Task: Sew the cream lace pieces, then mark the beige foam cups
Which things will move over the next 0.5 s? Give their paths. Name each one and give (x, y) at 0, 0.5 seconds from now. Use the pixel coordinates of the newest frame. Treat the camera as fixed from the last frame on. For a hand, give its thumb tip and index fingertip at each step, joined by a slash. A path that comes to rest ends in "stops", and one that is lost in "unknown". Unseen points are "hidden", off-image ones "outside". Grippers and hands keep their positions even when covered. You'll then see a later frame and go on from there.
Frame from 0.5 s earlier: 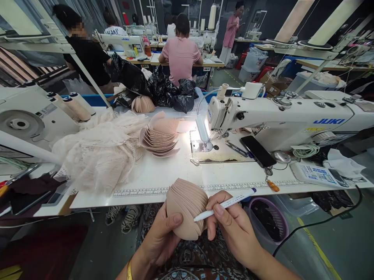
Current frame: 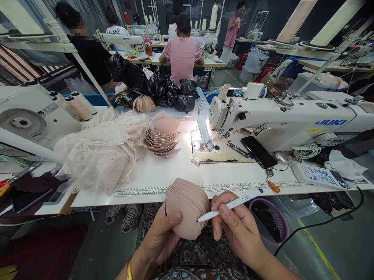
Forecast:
left hand: (181, 210)/(182, 182) (184, 208)/(188, 188)

